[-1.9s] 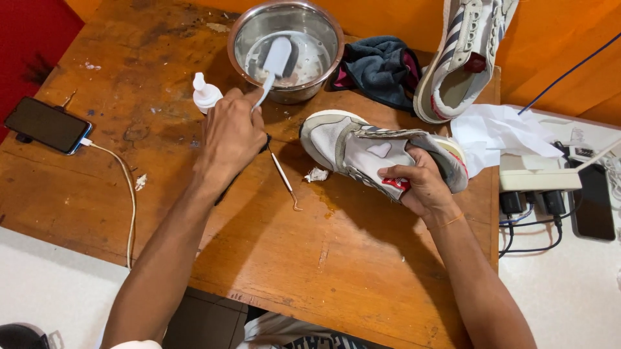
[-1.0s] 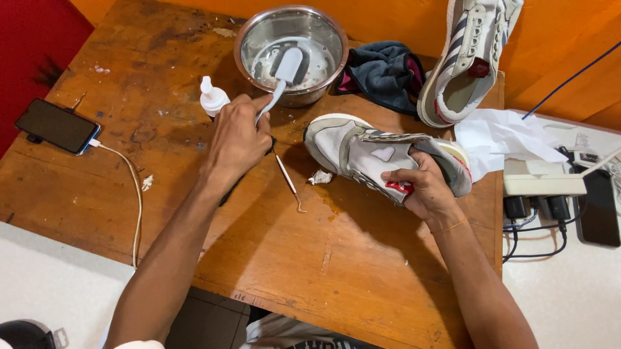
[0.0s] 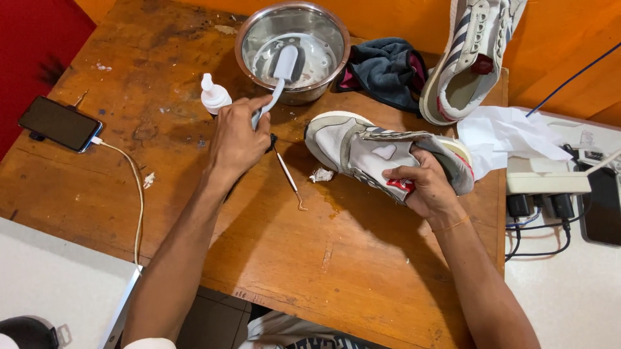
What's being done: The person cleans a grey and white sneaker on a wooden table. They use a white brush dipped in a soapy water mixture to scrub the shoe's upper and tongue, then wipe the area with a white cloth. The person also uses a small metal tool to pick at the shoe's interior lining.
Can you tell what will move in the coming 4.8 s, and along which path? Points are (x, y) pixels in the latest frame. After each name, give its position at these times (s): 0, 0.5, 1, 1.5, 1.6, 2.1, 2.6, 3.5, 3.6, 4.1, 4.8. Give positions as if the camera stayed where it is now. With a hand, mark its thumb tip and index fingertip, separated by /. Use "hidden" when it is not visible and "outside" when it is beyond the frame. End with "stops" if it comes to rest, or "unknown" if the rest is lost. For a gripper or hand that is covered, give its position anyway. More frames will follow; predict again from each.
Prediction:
white long-handled scrub brush: (278, 92) (273, 85) (277, 96) (277, 94) (277, 97) (271, 89) (269, 95) (268, 85) (265, 86) (271, 89) (264, 80)
left hand: (264, 116)/(271, 99) (261, 114)/(265, 94) (269, 120)/(274, 104) (267, 119)/(272, 100) (269, 123)/(273, 105) (261, 118)/(266, 97) (259, 124)/(265, 104) (256, 113)/(262, 94) (255, 115)/(260, 96) (261, 116)/(266, 99) (254, 109)/(259, 90)

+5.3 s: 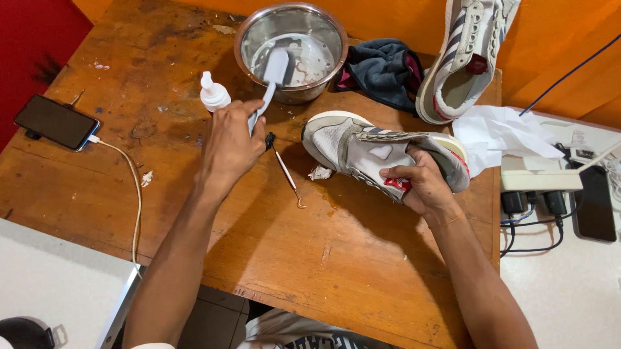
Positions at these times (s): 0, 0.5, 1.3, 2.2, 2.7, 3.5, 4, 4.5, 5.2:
white long-handled scrub brush: (269, 94) (269, 84) (271, 86) (267, 82) (276, 93) (280, 98) (281, 92) (274, 81) (267, 84)
left hand: (259, 122)/(262, 108) (258, 111)/(263, 93) (257, 113)/(264, 96) (255, 111)/(262, 91) (265, 118)/(270, 101) (272, 129)/(277, 112) (270, 118)/(275, 100) (265, 114)/(269, 92) (258, 115)/(263, 95)

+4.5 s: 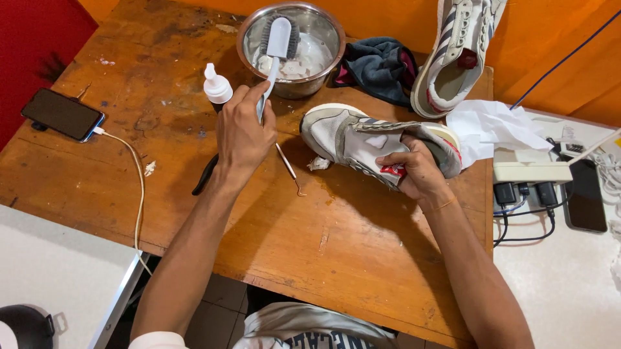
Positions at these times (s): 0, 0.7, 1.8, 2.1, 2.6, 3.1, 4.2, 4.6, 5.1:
white long-handled scrub brush: (273, 74) (265, 76) (270, 84) (262, 72) (268, 89) (314, 158) (352, 142) (336, 132) (333, 138)
left hand: (263, 105)/(267, 84) (257, 106)/(262, 88) (261, 108)/(264, 92) (255, 102)/(258, 82) (259, 111)/(263, 95) (308, 165)/(308, 158) (346, 150)/(364, 139) (333, 135)/(349, 129) (336, 147)/(346, 135)

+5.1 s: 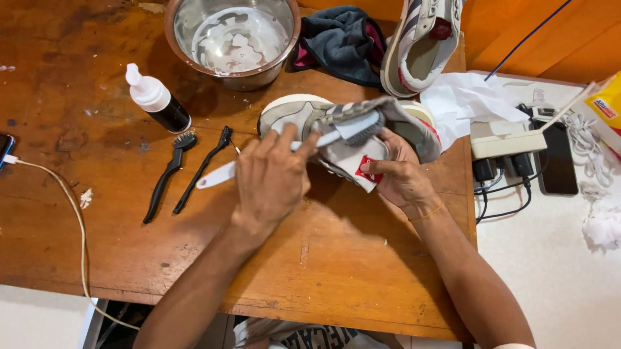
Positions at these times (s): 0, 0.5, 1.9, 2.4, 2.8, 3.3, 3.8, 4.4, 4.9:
white long-handled scrub brush: (299, 146) (297, 153) (254, 148) (267, 149) (268, 133) (300, 142) (293, 142) (282, 139) (272, 136)
left hand: (303, 157)/(314, 141) (299, 158)/(308, 142) (270, 147)/(267, 140) (285, 152)/(286, 141) (292, 135)/(291, 132) (324, 148)/(328, 146) (312, 149)/(315, 147) (305, 146)/(305, 140) (295, 141)/(288, 139)
right hand: (358, 170)/(358, 129) (355, 168)/(358, 126) (356, 151)/(356, 126) (369, 128)/(365, 121) (369, 122)/(362, 119) (370, 124)/(360, 124) (371, 115)/(359, 116) stops

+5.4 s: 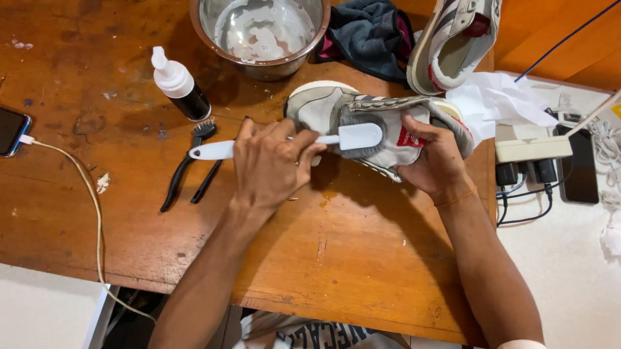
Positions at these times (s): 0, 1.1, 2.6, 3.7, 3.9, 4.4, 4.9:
white long-handled scrub brush: (296, 142) (332, 144) (297, 117) (322, 146) (325, 149) (289, 127) (304, 134)
left hand: (321, 145)/(314, 142) (351, 151)/(351, 145) (319, 122)/(317, 123) (344, 152)/(337, 152) (350, 160)/(340, 157) (316, 135)/(306, 132) (329, 145)/(320, 146)
right hand: (399, 111)/(381, 111) (412, 108)/(379, 111) (410, 103)/(382, 103) (410, 115)/(387, 114) (412, 112)/(388, 110) (405, 110)/(380, 109) (409, 119)/(389, 117)

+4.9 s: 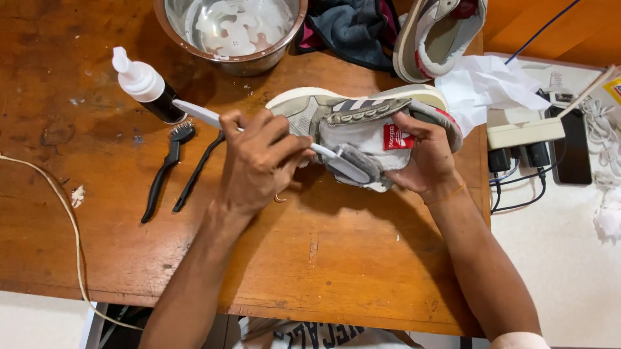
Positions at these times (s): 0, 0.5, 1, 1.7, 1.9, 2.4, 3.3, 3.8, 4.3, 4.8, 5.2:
white long-handled scrub brush: (286, 137) (282, 133) (264, 128) (289, 137) (272, 128) (314, 145) (325, 150) (315, 147) (278, 128) (300, 132) (304, 136)
grey and white sneaker: (363, 131) (361, 128) (361, 130) (359, 126) (359, 126) (356, 124) stops
left hand: (313, 148)/(304, 149) (310, 142)/(304, 145) (282, 132)/(285, 137) (311, 143)/(311, 144) (291, 128)/(288, 132) (332, 149)/(334, 151) (340, 151)/(331, 151) (333, 152)/(326, 149) (301, 132)/(294, 129) (318, 136)/(310, 131) (322, 138)/(313, 133)
right hand: (397, 115)/(376, 113) (391, 108)/(367, 110) (384, 104)/(361, 105) (389, 102)/(364, 100) (391, 108)/(362, 100) (391, 97)/(358, 99) (406, 94)/(352, 115) (425, 77)/(348, 102) (393, 120)/(368, 117) (389, 113)/(363, 112) (391, 108)/(369, 112)

